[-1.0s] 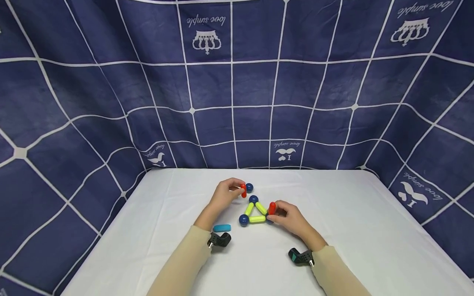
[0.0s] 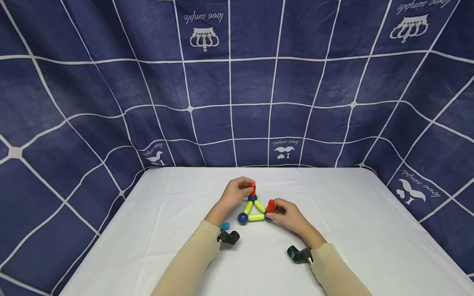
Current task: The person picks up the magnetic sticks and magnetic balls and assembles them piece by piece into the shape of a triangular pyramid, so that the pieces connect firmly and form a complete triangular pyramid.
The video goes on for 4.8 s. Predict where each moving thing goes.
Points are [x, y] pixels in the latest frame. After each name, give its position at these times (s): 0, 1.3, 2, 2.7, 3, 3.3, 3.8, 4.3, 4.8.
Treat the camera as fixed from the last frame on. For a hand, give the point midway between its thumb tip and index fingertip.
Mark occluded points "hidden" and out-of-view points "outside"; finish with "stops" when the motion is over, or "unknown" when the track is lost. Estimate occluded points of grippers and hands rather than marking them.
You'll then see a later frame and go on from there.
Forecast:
light blue magnetic stick: [225, 226] hidden [224, 224] [233, 210] [239, 206] [241, 208] [240, 209] [241, 208] [244, 207]
left hand: [251, 187] [228, 224] [223, 230] [232, 214] [237, 209] stops

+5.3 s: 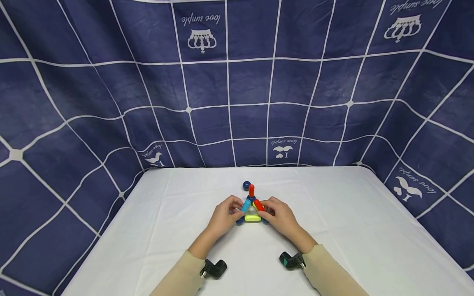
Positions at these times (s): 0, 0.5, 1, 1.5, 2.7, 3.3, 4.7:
left hand: [241, 211] [241, 211] [241, 211] [241, 211] [241, 211] [241, 212] [236, 195]
right hand: [256, 212] [256, 212] [257, 207] [250, 186] [248, 194] [254, 196] [264, 219]

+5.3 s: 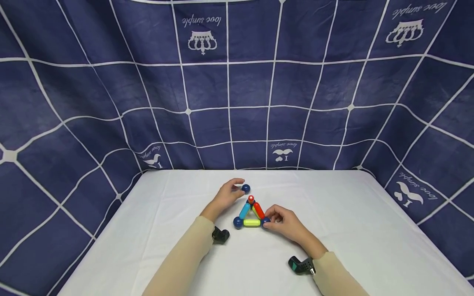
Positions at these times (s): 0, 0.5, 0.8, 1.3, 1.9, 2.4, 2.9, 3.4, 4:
dark blue magnetic ball: [246, 188] [245, 189] [245, 191] [242, 194] [239, 197] [243, 195] [250, 198] stops
left hand: [242, 188] [244, 190] [243, 192] [239, 196] [236, 198] [240, 195] [247, 198] stops

